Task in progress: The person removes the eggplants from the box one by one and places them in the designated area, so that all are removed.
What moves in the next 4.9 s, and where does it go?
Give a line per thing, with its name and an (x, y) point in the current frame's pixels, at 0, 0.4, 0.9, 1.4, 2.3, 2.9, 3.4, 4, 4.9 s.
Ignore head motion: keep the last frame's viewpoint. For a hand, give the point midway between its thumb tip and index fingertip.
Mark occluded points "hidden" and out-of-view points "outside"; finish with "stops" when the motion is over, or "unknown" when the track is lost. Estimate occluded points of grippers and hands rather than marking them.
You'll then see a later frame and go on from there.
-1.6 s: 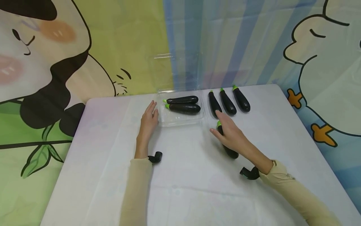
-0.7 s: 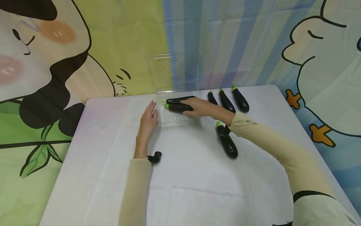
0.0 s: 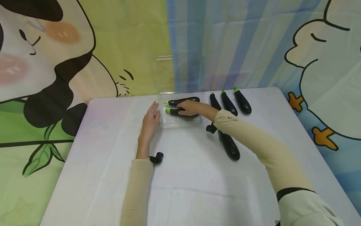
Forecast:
dark purple eggplant: (182, 112) (182, 112) (181, 112) (182, 108) (195, 109) (209, 109) (223, 117) (237, 127) (237, 134)
right hand: (175, 110) (175, 111) (175, 111) (177, 107) (194, 108) (207, 108) (223, 115) (235, 126) (237, 131)

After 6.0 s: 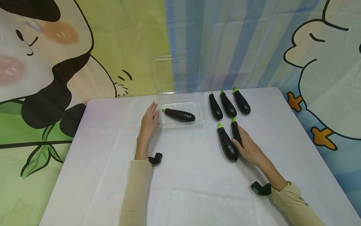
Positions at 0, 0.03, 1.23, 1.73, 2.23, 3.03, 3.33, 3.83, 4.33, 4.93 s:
dark purple eggplant: (179, 116) (179, 116) (179, 116) (179, 116) (179, 116) (179, 116) (178, 115) (177, 115) (176, 114) (185, 101)
right hand: (235, 133) (235, 133) (242, 127) (233, 123) (203, 116) (170, 109) (167, 110) (167, 113) (167, 112) (176, 98)

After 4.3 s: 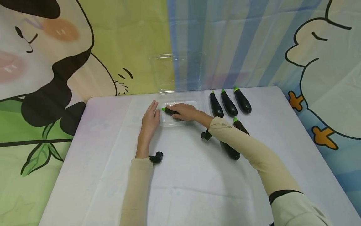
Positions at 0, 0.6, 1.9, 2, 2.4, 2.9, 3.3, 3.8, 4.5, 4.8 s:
dark purple eggplant: (177, 113) (186, 99) (220, 110) (223, 111) (239, 117) (255, 125) (255, 130) stops
right hand: (168, 111) (177, 97) (217, 109) (221, 110) (238, 116) (251, 124) (253, 127) stops

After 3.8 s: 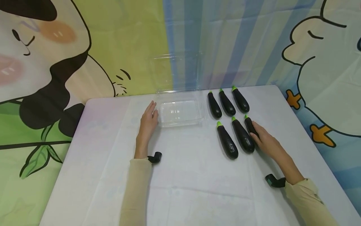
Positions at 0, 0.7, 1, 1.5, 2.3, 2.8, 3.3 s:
clear plastic clamshell box: (180, 104) (180, 104) (180, 104) (179, 104) (180, 105) (179, 111) (179, 132)
left hand: (154, 106) (154, 106) (154, 106) (154, 106) (155, 105) (155, 104) (141, 105)
right hand: (251, 128) (252, 127) (252, 127) (253, 126) (251, 126) (251, 126) (254, 115)

